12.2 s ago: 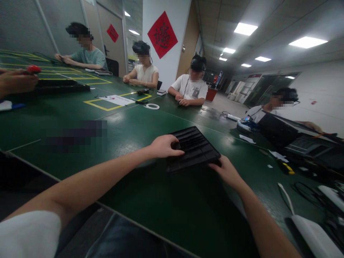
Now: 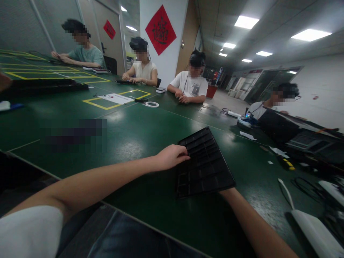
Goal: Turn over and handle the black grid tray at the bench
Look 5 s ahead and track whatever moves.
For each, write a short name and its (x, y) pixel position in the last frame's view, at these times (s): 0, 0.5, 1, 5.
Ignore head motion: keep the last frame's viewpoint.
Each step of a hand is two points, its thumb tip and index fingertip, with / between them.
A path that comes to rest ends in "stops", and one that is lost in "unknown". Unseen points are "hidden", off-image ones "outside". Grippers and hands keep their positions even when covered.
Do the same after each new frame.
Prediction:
black grid tray: (204, 164) (205, 165) (197, 153) (203, 163)
left hand: (187, 159)/(186, 159) (186, 153)/(185, 153) (183, 154)/(180, 148) (183, 160)/(188, 160)

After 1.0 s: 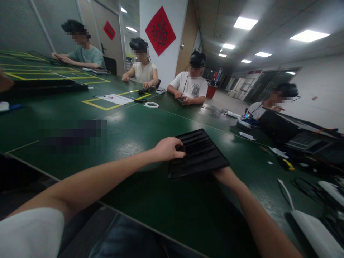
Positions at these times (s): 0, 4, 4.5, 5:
black grid tray: (197, 154) (203, 163) (203, 163) (193, 146)
left hand: (183, 155)/(180, 149) (183, 161)/(188, 160) (187, 152)/(186, 152) (181, 147)/(175, 144)

